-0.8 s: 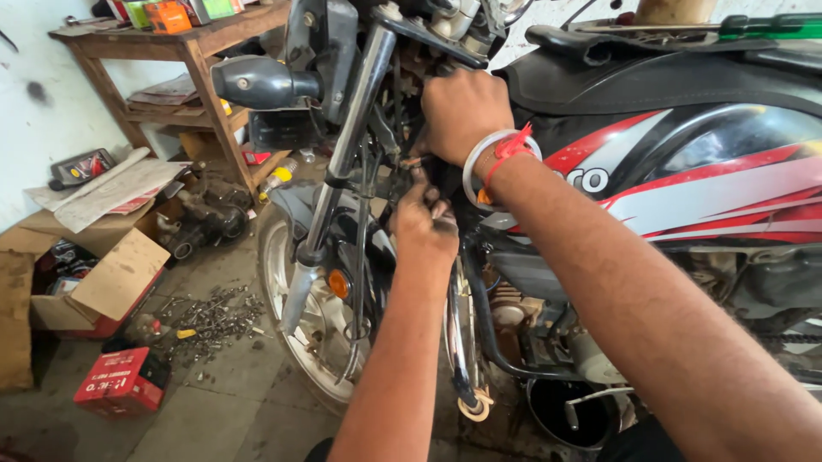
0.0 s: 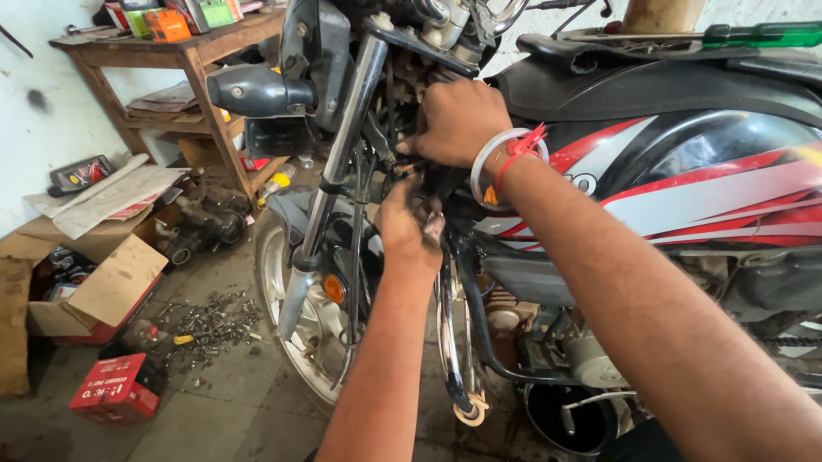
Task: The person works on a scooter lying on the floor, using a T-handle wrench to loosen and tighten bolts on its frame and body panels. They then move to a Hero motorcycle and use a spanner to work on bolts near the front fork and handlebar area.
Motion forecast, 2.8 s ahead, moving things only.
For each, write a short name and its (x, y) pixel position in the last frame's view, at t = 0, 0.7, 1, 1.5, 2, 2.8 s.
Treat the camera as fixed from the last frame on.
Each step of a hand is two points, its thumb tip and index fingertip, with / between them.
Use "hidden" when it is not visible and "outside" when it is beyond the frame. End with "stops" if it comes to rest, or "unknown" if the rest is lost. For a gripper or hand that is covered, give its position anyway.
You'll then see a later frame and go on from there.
small metal spanner: (416, 198) (409, 196) (406, 219) (406, 221) (357, 224) (355, 82)
left hand: (410, 177)/(419, 182) (392, 189)/(388, 186) (390, 222)/(398, 229) (404, 228)/(415, 262) (382, 200)/(385, 246) (384, 70)/(365, 73)
right hand: (403, 151)/(433, 135) (392, 144)/(423, 131) (398, 144)/(428, 135) (404, 139)/(422, 131) (435, 172)/(424, 153) (408, 138)/(434, 120)

